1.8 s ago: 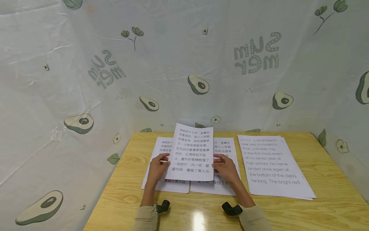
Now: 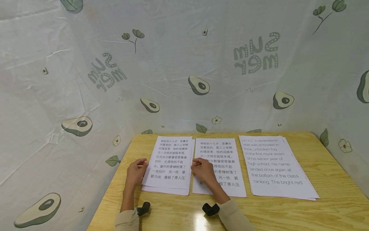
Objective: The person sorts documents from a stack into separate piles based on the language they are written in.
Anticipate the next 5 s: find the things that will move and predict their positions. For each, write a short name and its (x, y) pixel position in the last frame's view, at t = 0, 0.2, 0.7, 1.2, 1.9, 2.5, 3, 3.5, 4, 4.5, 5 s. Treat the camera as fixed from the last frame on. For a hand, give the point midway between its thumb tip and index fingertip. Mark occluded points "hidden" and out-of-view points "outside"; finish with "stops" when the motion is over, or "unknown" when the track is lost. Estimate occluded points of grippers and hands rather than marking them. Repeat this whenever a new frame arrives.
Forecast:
white sheet with Chinese text: (219, 165) (219, 165) (219, 165) (219, 165) (219, 165) (219, 165) (225, 160) (226, 160) (226, 162) (225, 164) (224, 166)
left hand: (151, 162) (152, 159) (171, 157) (192, 156) (199, 158) (200, 161) (201, 162) (204, 160) (200, 159) (197, 158) (195, 158)
right hand: (195, 164) (201, 164) (221, 163) (243, 162) (245, 163) (245, 165) (242, 167) (242, 165) (243, 163) stops

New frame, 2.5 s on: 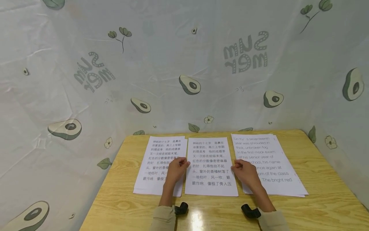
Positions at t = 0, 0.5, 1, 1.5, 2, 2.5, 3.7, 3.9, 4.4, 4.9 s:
white sheet with Chinese text: (210, 164) (210, 165) (211, 164) (210, 163) (209, 160) (207, 160) (184, 163) (179, 162) (168, 162) (164, 164)
left hand: (192, 161) (193, 162) (196, 160) (192, 159) (189, 158) (187, 159) (167, 161) (162, 160) (151, 161) (147, 161)
right hand: (237, 164) (234, 166) (234, 164) (235, 162) (234, 162) (233, 161) (210, 164) (205, 163) (192, 163) (188, 164)

